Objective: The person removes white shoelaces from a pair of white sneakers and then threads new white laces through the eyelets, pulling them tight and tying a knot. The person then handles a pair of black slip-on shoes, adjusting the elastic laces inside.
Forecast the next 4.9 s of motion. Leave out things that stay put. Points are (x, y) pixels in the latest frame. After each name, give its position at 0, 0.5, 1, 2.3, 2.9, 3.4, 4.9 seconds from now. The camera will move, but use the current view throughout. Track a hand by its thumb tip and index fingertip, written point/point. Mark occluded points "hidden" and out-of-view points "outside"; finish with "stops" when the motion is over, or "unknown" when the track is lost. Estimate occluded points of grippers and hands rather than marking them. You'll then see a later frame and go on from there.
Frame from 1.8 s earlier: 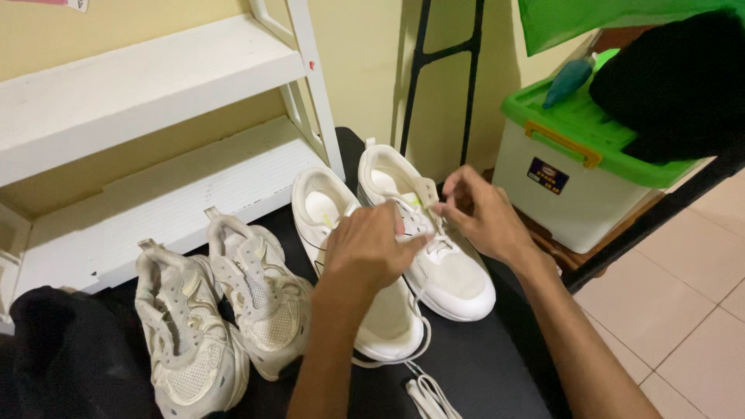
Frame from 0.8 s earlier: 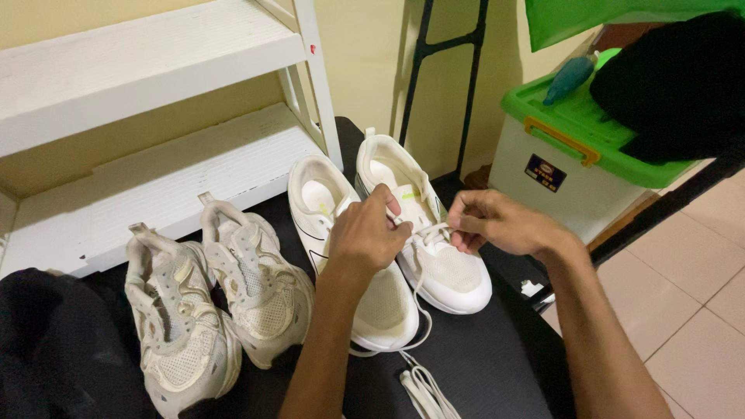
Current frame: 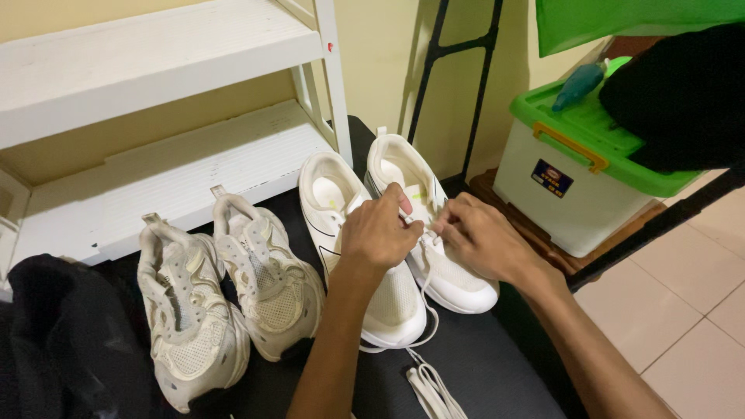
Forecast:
white shoelace: (431, 237) (451, 222) (432, 238) (444, 223) (446, 227) (433, 234) (443, 224)
left hand: (421, 227)/(403, 212) (418, 225)/(402, 210) (420, 225)/(402, 209) (418, 225)/(402, 211) (421, 223)/(407, 207) (425, 218)/(420, 214) (425, 221)/(419, 215)
right hand: (440, 226)/(444, 229) (485, 190)/(487, 200) (436, 232)/(441, 231) (470, 202)/(469, 206) (472, 201)/(467, 187) (442, 229)/(444, 230) (459, 210)/(461, 209)

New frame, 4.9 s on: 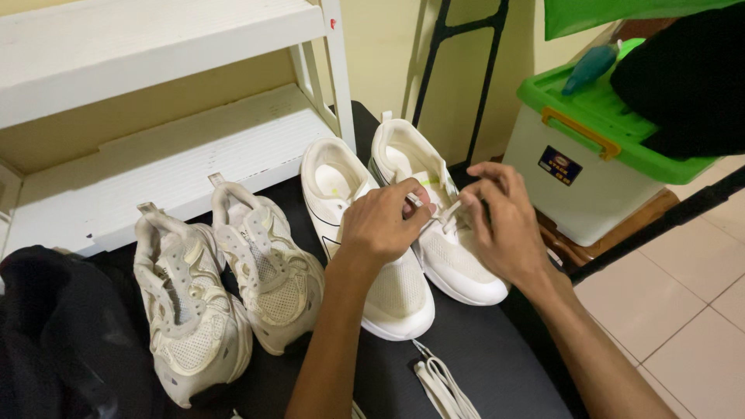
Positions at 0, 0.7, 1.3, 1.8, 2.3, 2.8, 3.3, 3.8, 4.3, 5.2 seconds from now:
white shoelace: (449, 213) (519, 222) (451, 209) (450, 227) (444, 224) (453, 221) (460, 220) (419, 227) (457, 221) (412, 232)
left hand: (431, 210)/(425, 204) (431, 206)/(421, 191) (454, 221)/(440, 203) (450, 224)/(443, 215) (428, 248)/(425, 241) (456, 216)/(442, 200) (456, 218)/(450, 218) (381, 234)/(371, 235) (453, 213)/(442, 212) (402, 188)/(387, 178)
right hand: (467, 198)/(468, 198) (583, 157)/(560, 184) (456, 208)/(461, 194) (453, 217)/(457, 202) (458, 213)/(459, 208) (456, 210)/(460, 208) (462, 204)/(466, 207) (459, 206)/(462, 206) (457, 206)/(458, 205) (456, 207)/(455, 203)

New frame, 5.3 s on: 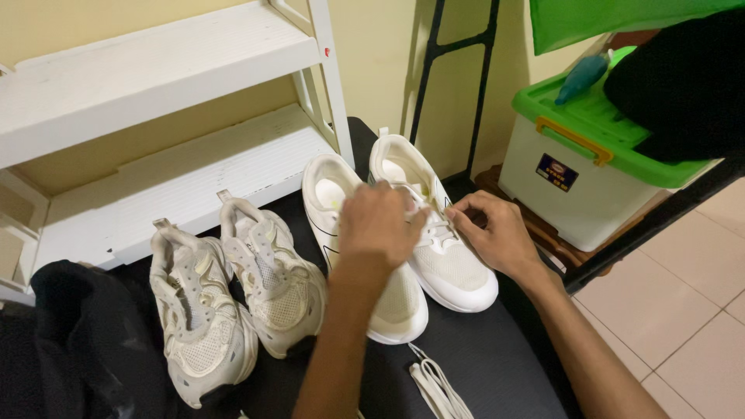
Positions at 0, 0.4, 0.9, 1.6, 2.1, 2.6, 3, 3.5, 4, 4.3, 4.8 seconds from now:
white shoelace: (435, 230) (435, 234) (381, 246) (416, 243) (365, 259) (318, 269) (326, 274) (482, 228) (452, 241) (476, 247) (454, 229)
left hand: (426, 219)/(402, 217) (428, 234)/(408, 248) (341, 253)/(326, 254) (406, 239)/(389, 252) (302, 250)/(285, 246) (450, 252)/(435, 176) (464, 282)/(448, 202) (464, 285)/(440, 204) (455, 285)/(436, 207) (461, 282)/(440, 205) (461, 284)/(439, 207)
right hand: (450, 215)/(453, 214) (452, 215)/(453, 212) (453, 216)/(451, 212) (451, 216)/(451, 212) (452, 216)/(453, 214) (450, 218)/(464, 234) (458, 219)/(476, 243) (506, 222)/(524, 244) (490, 297)/(527, 287) (463, 226)/(483, 252) (465, 230)/(479, 245)

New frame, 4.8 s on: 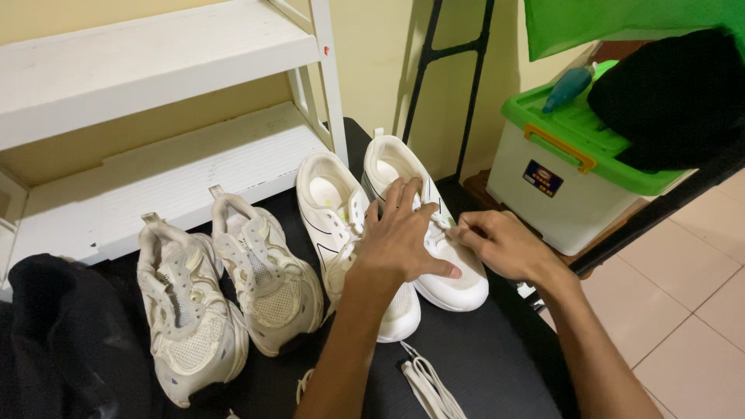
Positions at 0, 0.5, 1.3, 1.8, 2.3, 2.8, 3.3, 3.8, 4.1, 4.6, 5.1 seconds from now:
white shoelace: (446, 230) (453, 252) (435, 233) (454, 234) (461, 263) (443, 232) (462, 229) (473, 246) (442, 231) (460, 222) (452, 225)
right hand: (457, 231)/(470, 246) (508, 285)/(529, 290) (446, 229)/(464, 240) (481, 236)/(498, 248) (469, 275)/(488, 295) (449, 228)/(463, 233) (480, 219)/(488, 242) (470, 233)/(484, 271) (448, 224)/(463, 237) (478, 205)/(478, 224) (461, 215)/(470, 240)

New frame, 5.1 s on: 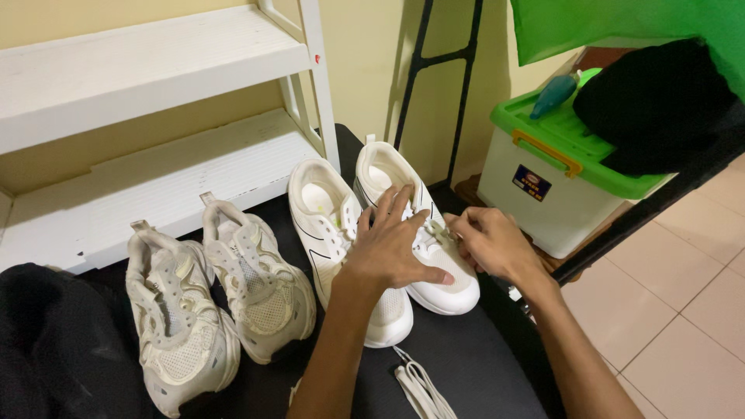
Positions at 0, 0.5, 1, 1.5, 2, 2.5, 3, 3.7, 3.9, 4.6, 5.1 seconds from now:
white shoelace: (442, 228) (427, 236) (473, 207) (445, 208) (436, 214) (406, 235) (293, 237) (372, 265) (374, 270) (379, 268) (323, 243)
left hand: (446, 288)/(424, 212) (446, 289)/(422, 213) (445, 291)/(423, 212) (453, 248)/(431, 198) (430, 215)/(422, 211) (388, 224)/(388, 236) (153, 223)/(158, 247) (334, 241)/(354, 229) (361, 256)/(376, 231) (369, 266)/(377, 269) (256, 219)/(268, 219)
right hand: (451, 218)/(460, 243) (433, 232)/(451, 248) (484, 192)/(486, 220) (460, 200)/(464, 226) (449, 210)/(447, 231) (424, 235)/(419, 249) (404, 250)/(407, 256) (397, 270)/(394, 267) (388, 276)/(387, 273) (391, 272)/(402, 262) (414, 248)/(418, 242)

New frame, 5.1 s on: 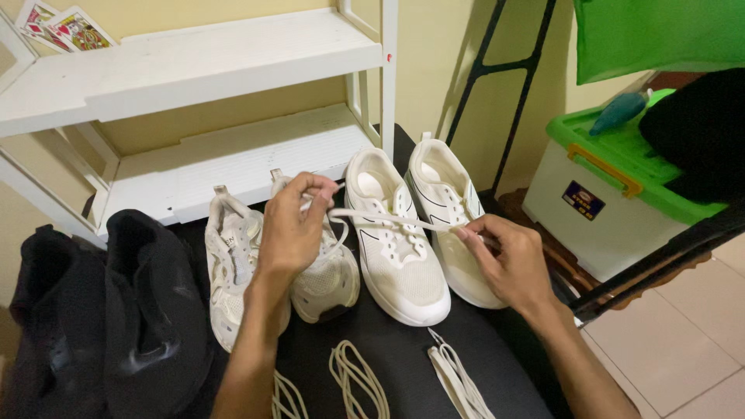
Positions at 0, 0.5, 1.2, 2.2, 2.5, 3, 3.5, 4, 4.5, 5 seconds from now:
white shoelace: (378, 218) (439, 235) (402, 224) (379, 214) (389, 211) (398, 225) (373, 225) (417, 238) (378, 224) (369, 216)
left hand: (326, 188)/(334, 190) (429, 227)/(433, 231) (343, 187)/(351, 182) (314, 186)/(317, 185) (308, 187)/(308, 186) (333, 193)/(337, 193) (443, 228)/(444, 230) (390, 203)/(396, 202) (323, 185)/(324, 186) (277, 182)/(280, 183)
right hand: (460, 233)/(464, 230) (449, 241)/(452, 235) (458, 237)/(461, 234) (469, 234)/(469, 234) (490, 214)/(498, 225) (475, 226)/(478, 232) (450, 248)/(450, 250) (450, 248)/(452, 255) (458, 242)/(464, 251) (477, 224)/(477, 235)

